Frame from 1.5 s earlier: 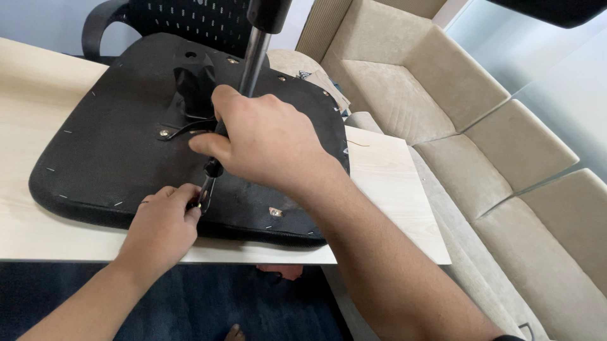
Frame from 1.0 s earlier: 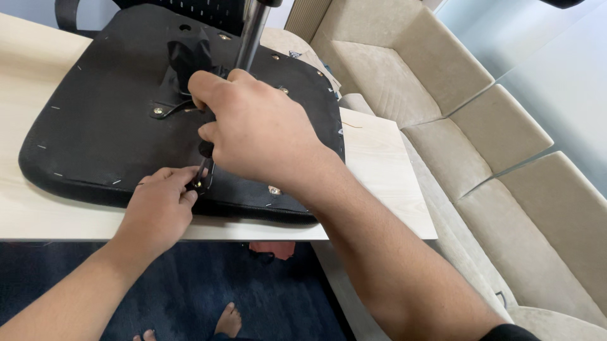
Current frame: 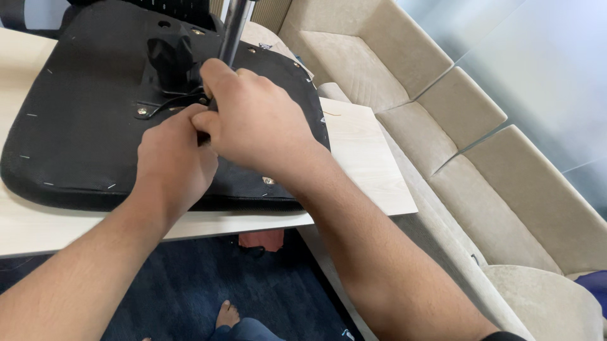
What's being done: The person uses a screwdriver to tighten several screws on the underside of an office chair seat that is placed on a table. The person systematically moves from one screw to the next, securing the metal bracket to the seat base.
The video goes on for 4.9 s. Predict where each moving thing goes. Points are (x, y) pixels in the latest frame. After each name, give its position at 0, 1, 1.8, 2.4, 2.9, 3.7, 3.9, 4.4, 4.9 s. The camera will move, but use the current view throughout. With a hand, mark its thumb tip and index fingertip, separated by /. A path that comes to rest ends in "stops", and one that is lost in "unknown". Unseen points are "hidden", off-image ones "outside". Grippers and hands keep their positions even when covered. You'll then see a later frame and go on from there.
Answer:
black-handled screwdriver: (204, 138) (213, 137) (206, 151) (202, 179) (234, 237) (239, 231) (236, 226) (198, 238) (176, 236)
left hand: (211, 144)/(215, 132) (220, 141)/(223, 138) (97, 163)/(65, 137) (105, 185)/(83, 161) (170, 191)/(165, 166) (159, 184)/(151, 184) (155, 180)/(150, 183) (165, 192)/(160, 190) (182, 201)/(190, 217)
right hand: (201, 119)/(219, 100) (220, 119)/(238, 112) (212, 140)/(218, 111) (216, 177)/(240, 162) (255, 234)/(272, 227) (263, 235)/(278, 235) (261, 235)/(276, 234) (193, 271)/(214, 244) (143, 314)/(177, 245)

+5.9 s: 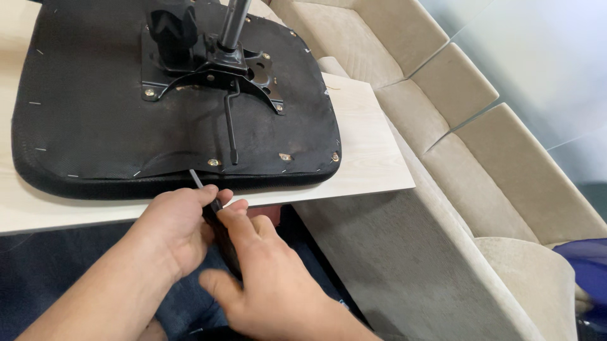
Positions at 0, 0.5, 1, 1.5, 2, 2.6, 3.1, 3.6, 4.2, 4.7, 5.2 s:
black-handled screwdriver: (213, 212) (231, 198) (239, 191) (238, 184) (239, 168) (241, 159) (240, 161) (235, 161) (239, 161) (224, 157) (208, 157)
left hand: (209, 188)/(221, 195) (182, 178)/(206, 147) (191, 184)/(206, 149) (203, 183)/(210, 149) (204, 182)/(207, 150) (202, 179)/(202, 150) (202, 179)/(202, 150) (202, 179)/(200, 151) stops
right hand: (210, 278)/(226, 210) (254, 233)/(247, 207) (258, 204)/(260, 193) (254, 201)/(256, 186) (252, 180)/(257, 160) (255, 169)/(259, 149) (254, 164)/(268, 150) (252, 168)/(268, 160) (260, 171)/(261, 147) (233, 208)/(243, 155) (216, 164)/(222, 144)

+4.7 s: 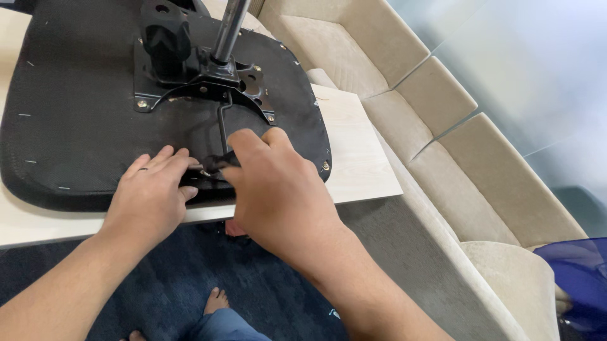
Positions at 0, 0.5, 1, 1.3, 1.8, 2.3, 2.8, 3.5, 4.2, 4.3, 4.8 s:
black-handled screwdriver: (217, 164) (202, 164) (214, 162) (221, 168) (233, 173) (244, 165) (252, 162) (235, 153) (246, 155) (237, 153) (233, 146)
left hand: (193, 189)/(189, 161) (192, 190)/(186, 159) (192, 190)/(186, 159) (194, 191)/(185, 157) (194, 192)/(184, 156) (191, 188)/(187, 156) (189, 186)/(184, 152) stops
right hand: (227, 213)/(236, 161) (211, 171)/(215, 151) (228, 160)/(237, 143) (237, 182)/(227, 152) (243, 184)/(227, 161) (257, 180)/(250, 152) (264, 174)/(255, 139) (247, 154)/(253, 132) (255, 160)/(246, 130) (244, 162)/(249, 140) (235, 158)/(243, 133)

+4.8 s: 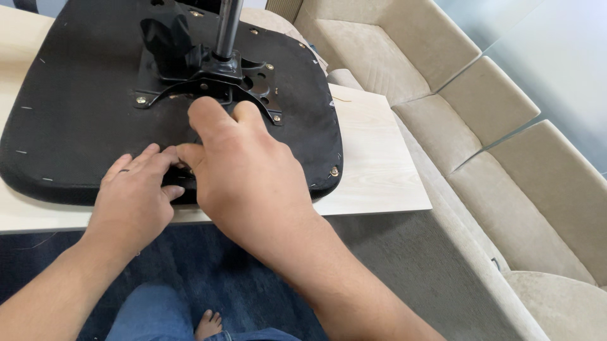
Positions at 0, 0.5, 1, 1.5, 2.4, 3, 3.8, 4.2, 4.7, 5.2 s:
black-handled screwdriver: (191, 144) (194, 149) (196, 152) (198, 160) (195, 165) (190, 168) (185, 168) (182, 168) (194, 172) (202, 159)
right hand: (191, 156)/(203, 130) (205, 162)/(211, 139) (209, 147)/(218, 118) (206, 163)/(228, 147) (204, 187)/(202, 155) (196, 186)/(198, 163) (190, 173)/(219, 163) (196, 184)/(186, 165) (222, 189)/(197, 161) (237, 174)/(208, 131)

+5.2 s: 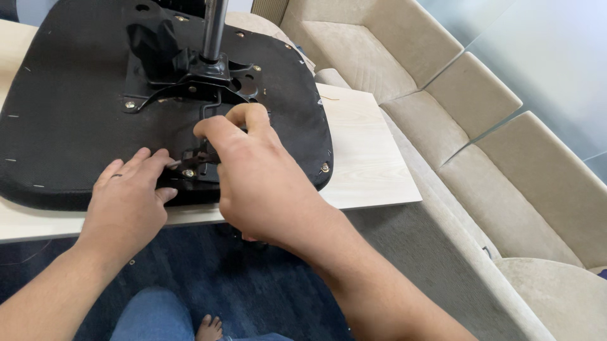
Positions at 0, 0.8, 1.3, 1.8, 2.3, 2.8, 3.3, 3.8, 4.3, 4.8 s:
black-handled screwdriver: (195, 157) (191, 159) (193, 159) (192, 159) (194, 162) (214, 174) (218, 201) (211, 228) (148, 264) (147, 264)
black office chair seat with metal bracket and post: (175, 97) (175, 97) (175, 97) (175, 97) (175, 97) (178, 96) (170, 96) (136, 93) (118, 98) (87, 98)
left hand: (170, 189)/(168, 158) (170, 189)/(168, 162) (169, 189)/(166, 159) (168, 189)/(163, 158) (167, 190)/(163, 159) (74, 149)/(55, 142) (60, 170)/(53, 177) (62, 179)/(5, 146) (82, 189)/(76, 190) (86, 206)/(79, 204)
right hand: (231, 170)/(200, 130) (206, 171)/(196, 140) (214, 171)/(198, 138) (210, 172)/(188, 132) (200, 177)/(197, 147) (232, 184)/(247, 157) (238, 217)/(250, 203) (228, 254)/(248, 236) (159, 294)/(189, 277) (158, 292)/(185, 282)

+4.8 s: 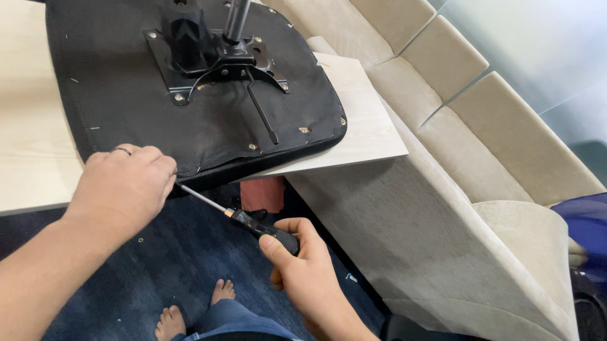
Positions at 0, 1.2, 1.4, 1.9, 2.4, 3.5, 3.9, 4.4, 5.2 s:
black-handled screwdriver: (243, 220) (203, 212) (210, 205) (203, 197) (184, 190) (218, 168) (213, 182) (210, 183) (196, 181)
left hand: (168, 180)/(160, 179) (177, 183)/(178, 171) stops
right hand: (263, 238)/(271, 231) (210, 273)/(222, 222) (222, 259)/(205, 222) (215, 244)/(199, 217) (197, 227)/(193, 198) (257, 188)/(229, 143) (219, 200)/(235, 168) (217, 208)/(227, 149) (216, 216)/(215, 177)

